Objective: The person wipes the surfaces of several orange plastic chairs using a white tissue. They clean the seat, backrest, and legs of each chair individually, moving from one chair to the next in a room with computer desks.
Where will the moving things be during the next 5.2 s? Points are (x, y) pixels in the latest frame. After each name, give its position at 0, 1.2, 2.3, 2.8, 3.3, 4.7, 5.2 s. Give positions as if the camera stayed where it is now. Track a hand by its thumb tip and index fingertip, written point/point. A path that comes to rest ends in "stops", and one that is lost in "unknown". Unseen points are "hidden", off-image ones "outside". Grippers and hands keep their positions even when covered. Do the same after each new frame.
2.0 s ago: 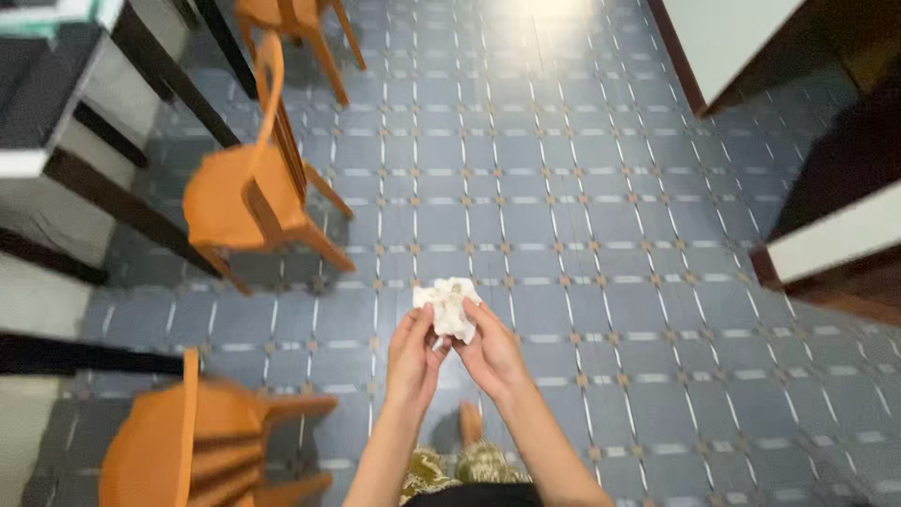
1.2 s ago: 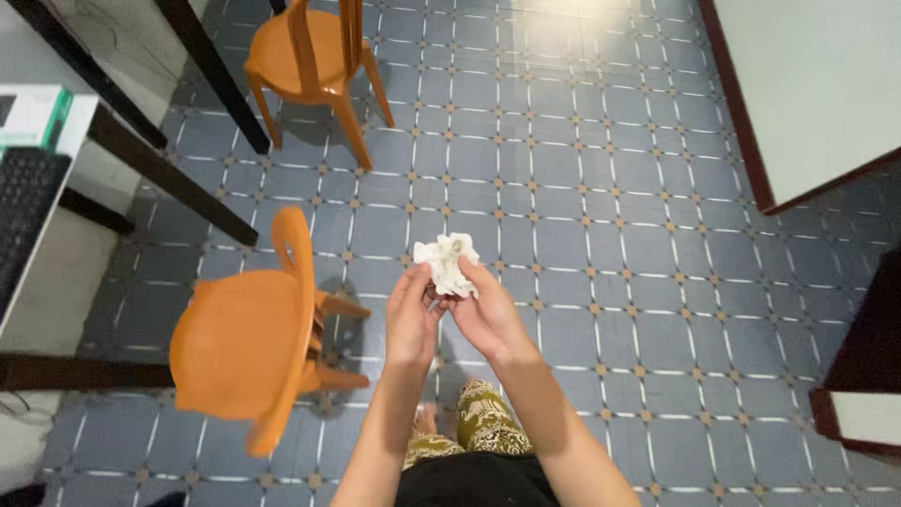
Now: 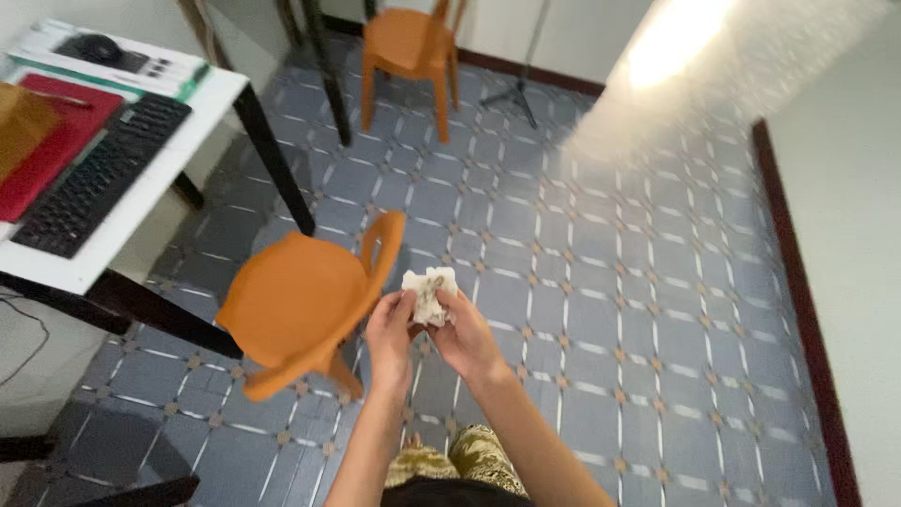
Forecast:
crumpled white tissue: (428, 293) (440, 214) (402, 127) (397, 135) (400, 137) (278, 388) (324, 375)
orange plastic chair: (317, 303) (325, 244) (321, 163) (319, 157) (315, 168) (122, 152) (122, 152)
orange plastic chair: outside outside outside outside outside outside (232, 431)
left hand: (406, 301)/(412, 298) (291, 358)/(275, 377) (310, 249)/(291, 273) (307, 250)/(292, 270) (300, 268)/(293, 291) outside outside
right hand: (443, 292)/(431, 282) (416, 217)/(427, 222) (384, 127)/(394, 138) (380, 133)/(380, 142) (380, 127)/(388, 135) (220, 394)/(249, 409) (276, 369)/(279, 379)

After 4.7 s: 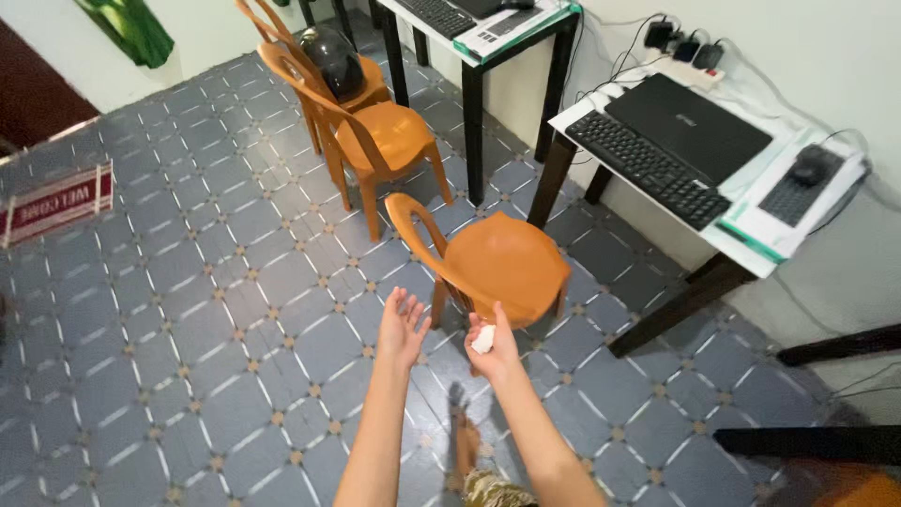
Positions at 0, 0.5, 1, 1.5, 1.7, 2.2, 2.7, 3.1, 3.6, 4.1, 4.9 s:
crumpled white tissue: (483, 339) (480, 376) (495, 350) (512, 315) (525, 313) (537, 310) (529, 299) (432, 232) (350, 175) (408, 229) (485, 255)
orange plastic chair: (493, 270) (494, 284) (491, 238) (510, 219) (520, 220) (522, 210) (524, 204) (656, 313) stops
orange plastic chair: (377, 144) (377, 144) (377, 144) (377, 144) (377, 144) (377, 144) (377, 144) (377, 144) (377, 144) (442, 194) (464, 194)
left hand: (394, 293)/(405, 290) (415, 244)/(413, 246) (433, 229)/(426, 218) (452, 204)/(448, 192) (465, 196)/(461, 179) (472, 190)/(467, 176) (469, 173)/(465, 170) (418, 173)/(422, 182) (287, 137)/(298, 145) (325, 156)/(335, 168) (416, 167)/(417, 167)
right hand: (500, 302)/(479, 315) (506, 345)/(500, 343) (526, 328)/(529, 342) (543, 294)/(541, 302) (561, 292)/(556, 301) (571, 291)/(569, 297) (574, 285)/(555, 290) (467, 214)/(454, 213) (362, 144)/(354, 152) (430, 202)/(420, 209) (504, 237)/(514, 240)

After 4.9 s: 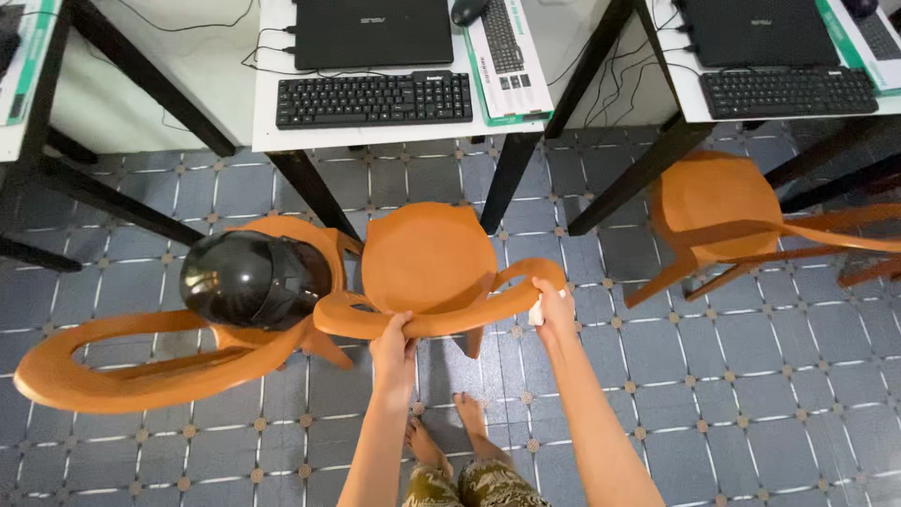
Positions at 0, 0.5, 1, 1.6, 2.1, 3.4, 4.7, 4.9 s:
crumpled white tissue: (538, 311) (550, 309) (533, 304) (462, 284) (303, 301) (393, 343) (276, 285) (260, 277)
orange plastic chair: (429, 275) (442, 253) (443, 241) (405, 206) stops
orange plastic chair: (268, 303) (268, 303) (268, 303) (268, 303) (268, 303) (265, 288) (138, 233) (130, 232)
glossy black helmet: (253, 280) (253, 280) (253, 280) (253, 280) (253, 280) (277, 256) (149, 204) (144, 203)
left hand: (405, 315)/(400, 313) (410, 304)/(402, 299) (402, 299)/(395, 293) (314, 301)/(310, 301) (199, 311)/(193, 308) (189, 301)/(189, 294) (75, 274)/(74, 269) (69, 263)/(67, 260)
right hand: (536, 281)/(540, 273) (548, 276)/(552, 267) (533, 272)/(539, 263) (470, 256)/(476, 251) (284, 286)/(291, 282) (372, 322)/(385, 321) (264, 241)/(274, 245) (259, 241)/(271, 248)

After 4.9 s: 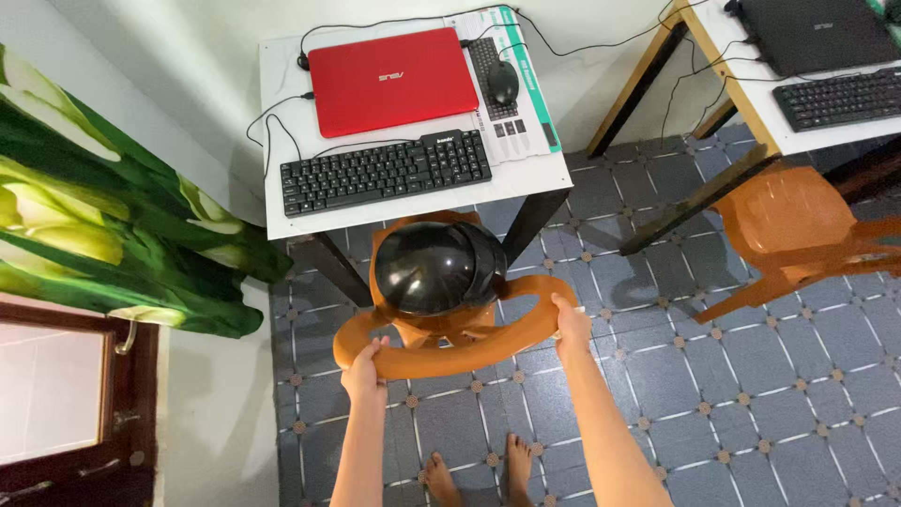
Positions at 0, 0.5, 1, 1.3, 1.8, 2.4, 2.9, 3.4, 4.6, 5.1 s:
crumpled white tissue: (558, 335) (544, 338) (637, 398) outside outside outside outside hidden outside outside
orange plastic chair: (439, 303) (438, 290) (517, 296) (517, 296) hidden hidden hidden hidden hidden hidden
glossy black helmet: (439, 268) (444, 255) (504, 252) (504, 252) hidden hidden hidden hidden hidden hidden
left hand: (374, 343)/(359, 337) (376, 323)/(360, 323) (535, 339)/(549, 358) (775, 438)/(803, 455) outside outside outside outside outside outside
right hand: (556, 295)/(556, 301) (551, 302)/(551, 306) (663, 360)/(643, 353) outside outside outside unknown

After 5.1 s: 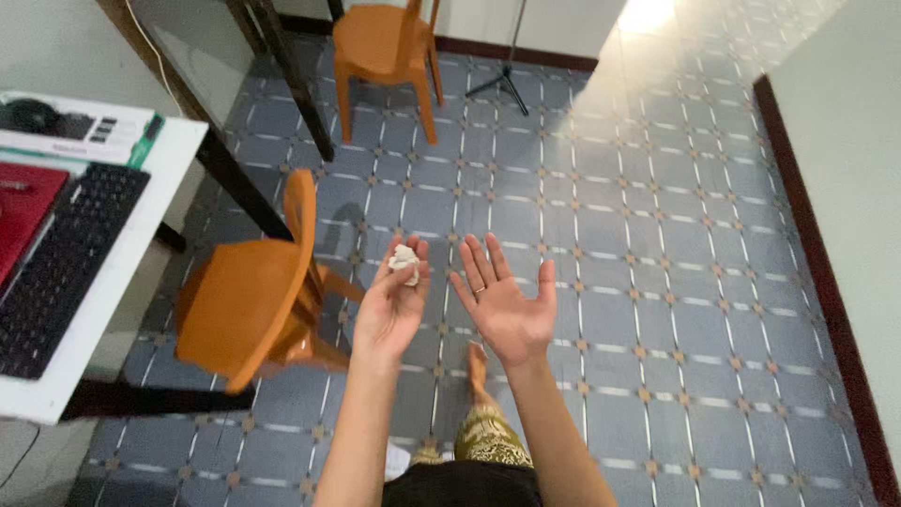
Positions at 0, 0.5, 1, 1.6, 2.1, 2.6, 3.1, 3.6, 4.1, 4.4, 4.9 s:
crumpled white tissue: (405, 263) (322, 109) (271, 77) (210, 126) (205, 170) (224, 188) (233, 186) (227, 181) stops
left hand: (406, 271)/(400, 241) (320, 106)/(316, 98) (264, 74)/(263, 70) (214, 153)/(215, 161) (245, 259)/(257, 273) (226, 233)/(237, 236) (223, 232)/(237, 233) (230, 228)/(247, 228) (226, 229)/(243, 228) (224, 233)/(234, 229) (219, 223)/(231, 221)
right hand: (551, 258)/(489, 236) (418, 53)/(377, 47) (276, 72)/(271, 69) (210, 123)/(204, 124) (210, 169)/(202, 172) (226, 182)/(222, 190) (233, 189)/(231, 190) (228, 184)/(226, 185) stops

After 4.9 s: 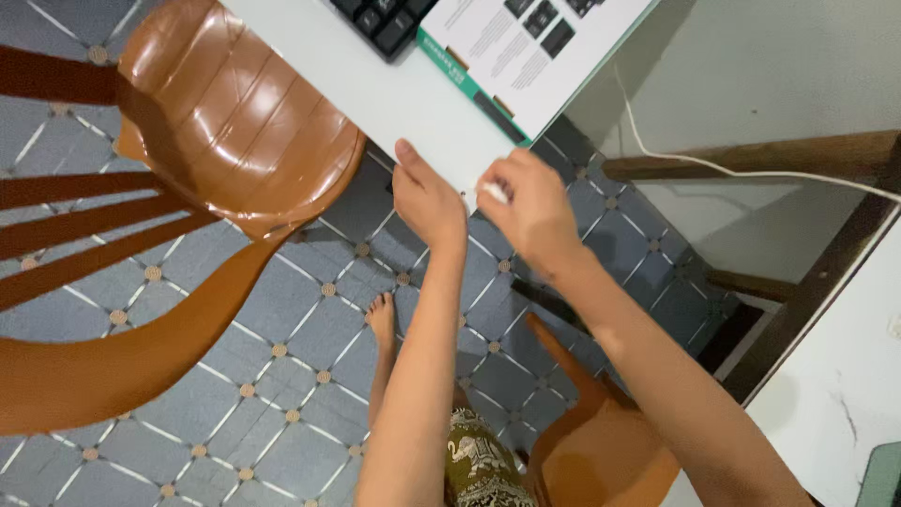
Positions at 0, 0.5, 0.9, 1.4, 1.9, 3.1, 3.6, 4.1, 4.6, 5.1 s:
crumpled white tissue: (494, 192) (503, 200) (502, 202) (507, 199) (506, 208) (498, 213) (494, 213) (491, 214) stops
right hand: (480, 195)/(486, 189) (487, 199)/(494, 194) (488, 204)/(494, 200) (495, 196)/(500, 191) (492, 207)/(498, 201) (503, 223)/(492, 202) (512, 214)/(497, 197) (502, 220)/(488, 202) (511, 203)/(500, 192) (494, 217)/(483, 205)

